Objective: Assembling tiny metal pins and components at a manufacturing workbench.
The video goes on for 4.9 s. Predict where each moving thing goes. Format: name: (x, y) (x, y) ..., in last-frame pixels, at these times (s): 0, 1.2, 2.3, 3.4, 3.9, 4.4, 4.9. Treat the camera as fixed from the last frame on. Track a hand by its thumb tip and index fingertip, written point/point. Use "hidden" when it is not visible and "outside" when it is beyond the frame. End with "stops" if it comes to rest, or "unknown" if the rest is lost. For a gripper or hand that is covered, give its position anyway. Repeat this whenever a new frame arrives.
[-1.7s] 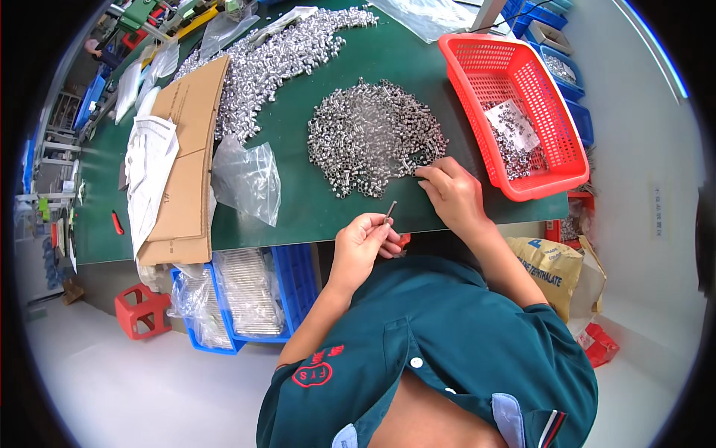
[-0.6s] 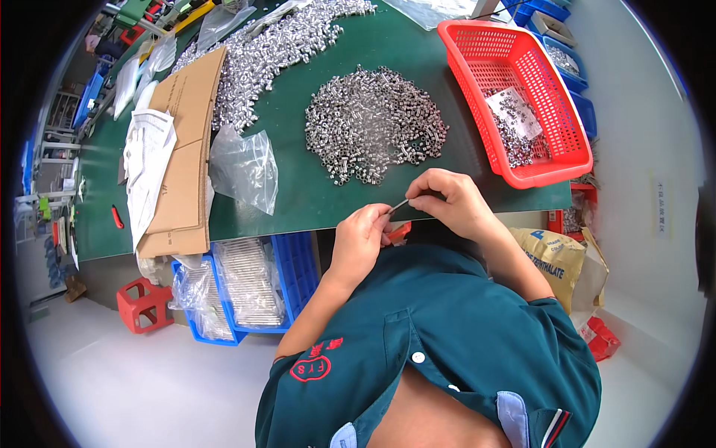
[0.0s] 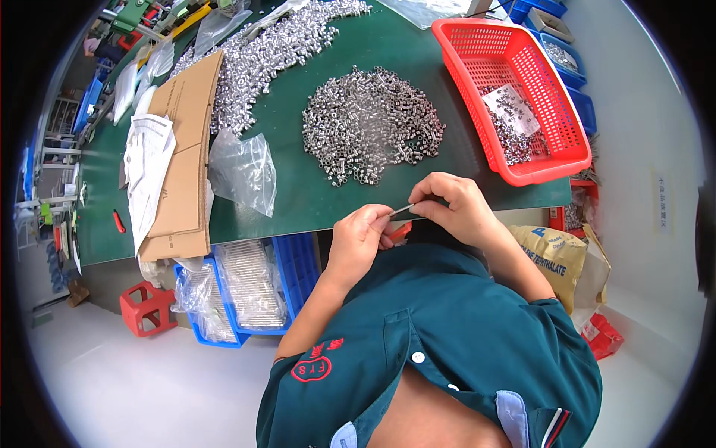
thin metal pin: (401, 209) (389, 199) (378, 200) (371, 198) (372, 199) stops
left hand: (386, 215)/(392, 215) (379, 212)/(386, 214) (369, 213)/(377, 215) (362, 211)/(370, 211) (365, 213)/(373, 214) stops
right hand: (419, 209)/(420, 200) (425, 177)/(427, 171) (403, 202)/(397, 190) (414, 182)/(414, 175) (440, 183)/(439, 175) (426, 176)/(426, 168) (430, 176)/(434, 171)

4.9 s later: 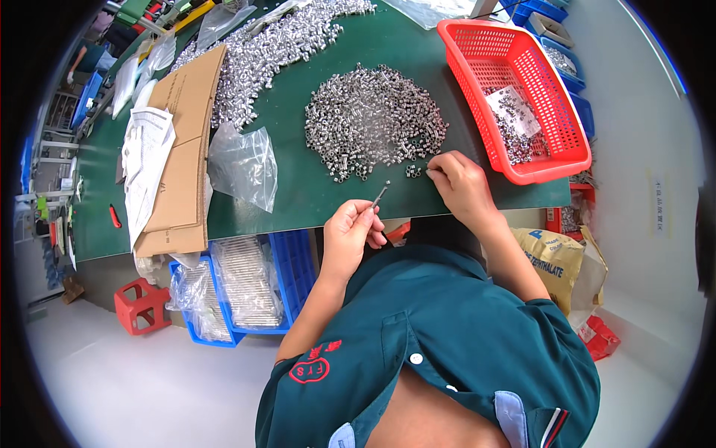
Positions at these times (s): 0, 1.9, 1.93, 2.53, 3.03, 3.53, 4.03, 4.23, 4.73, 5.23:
thin metal pin: (379, 196) (381, 213) (381, 213) (346, 187) (389, 170) (370, 176) (383, 201) (383, 203) (385, 205) (385, 209)
tiny metal bushing: hidden hidden hidden (401, 188) (413, 187) (405, 191) (396, 195) (397, 199) (397, 201) (387, 208)
left hand: (370, 209)/(377, 211) (367, 220)/(373, 221) (365, 220)/(372, 220) (336, 197)/(344, 191) (376, 177)/(385, 176) (361, 183)/(370, 180) (367, 206)/(374, 206) (367, 208)/(374, 208) (370, 209)/(378, 211) (373, 212)/(381, 216)
right hand: (432, 174)/(436, 169) (399, 211)/(396, 202) (399, 209)/(398, 201) (408, 189)/(398, 182) (421, 185)/(417, 177) (423, 176)/(418, 171) (404, 188)/(398, 189) (403, 193)/(397, 193) (396, 206)/(391, 197) (395, 211)/(389, 199)

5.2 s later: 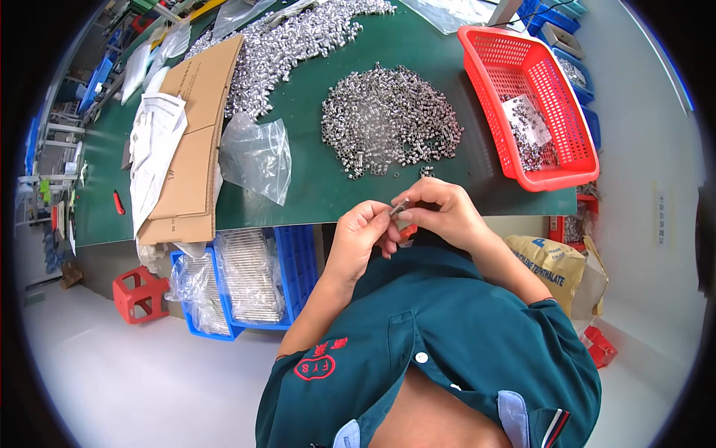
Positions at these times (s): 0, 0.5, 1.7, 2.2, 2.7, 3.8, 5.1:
thin metal pin: (398, 208) hidden (404, 203) (393, 199) (392, 198) (413, 208) (511, 136)
right hand: (409, 211)/(403, 199) (405, 182)/(403, 173) (437, 204)/(436, 195) (445, 197)/(436, 188) (439, 228)/(440, 227) (430, 205)/(431, 199) (534, 136)/(534, 126)

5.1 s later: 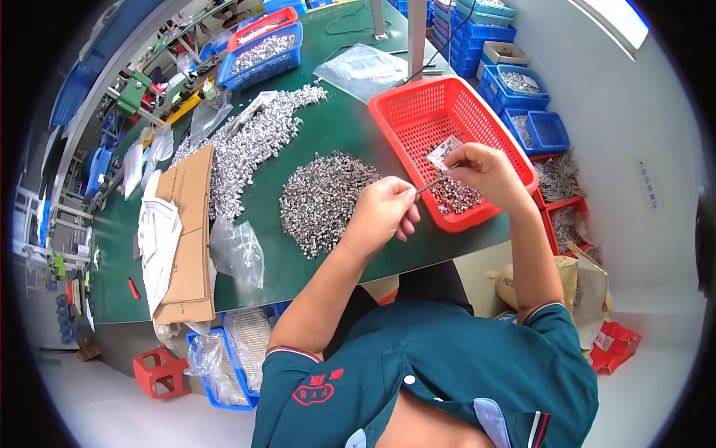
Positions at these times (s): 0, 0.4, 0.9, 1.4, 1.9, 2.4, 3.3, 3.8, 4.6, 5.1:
thin metal pin: (430, 185) (345, 223) (349, 246) (352, 266) (366, 274) (371, 285) (360, 272) (361, 272) (366, 274) (366, 275)
tiny metal bushing: hidden hidden hidden hidden hidden hidden hidden (382, 243) (372, 268) (371, 272)
left hand: (414, 190)/(417, 198) (342, 237)/(348, 237) unknown
right hand: (455, 174)/(451, 166) (408, 238)/(403, 227) (385, 238)/(378, 230) (388, 238)/(387, 232) (377, 271)/(375, 264) (381, 277)/(377, 273) (384, 248)/(379, 238) (390, 245)/(388, 239) (376, 261)/(373, 263) (373, 265)/(371, 265)

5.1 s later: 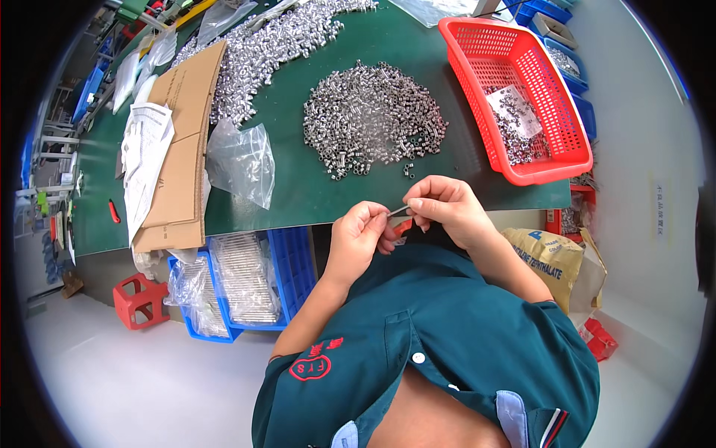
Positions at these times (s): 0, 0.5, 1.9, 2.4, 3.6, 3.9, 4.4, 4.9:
thin metal pin: (397, 211) (379, 184) (370, 189) (392, 198) (386, 197) (389, 200) (394, 206) (396, 209)
left hand: (384, 213)/(389, 215) (373, 197)/(380, 199) (361, 198)/(369, 201) (378, 204)/(385, 207) (373, 205)/(381, 208) unknown
right hand: (414, 202)/(410, 201) (420, 176)/(420, 171) (421, 169)/(420, 164) (413, 194)/(414, 188) (426, 183)/(427, 175) (417, 177)/(419, 171) (412, 200)/(412, 193) (414, 205)/(414, 198)

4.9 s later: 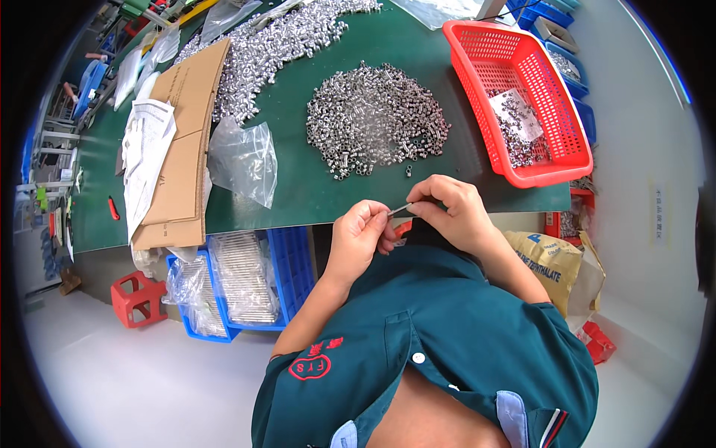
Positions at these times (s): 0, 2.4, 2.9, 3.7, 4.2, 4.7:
thin metal pin: (398, 209) (396, 207) (396, 210) (387, 199) (393, 202) (398, 208)
left hand: (386, 212)/(390, 216) (382, 209)/(390, 213) (384, 209)/(393, 214) (373, 205)/(382, 211) (381, 206)/(388, 211) (385, 210)/(392, 215)
right hand: (417, 206)/(417, 199) (411, 194)/(410, 197) (410, 205)/(405, 196) (419, 178)/(413, 169) (423, 190)/(425, 183) (413, 203)/(416, 198)

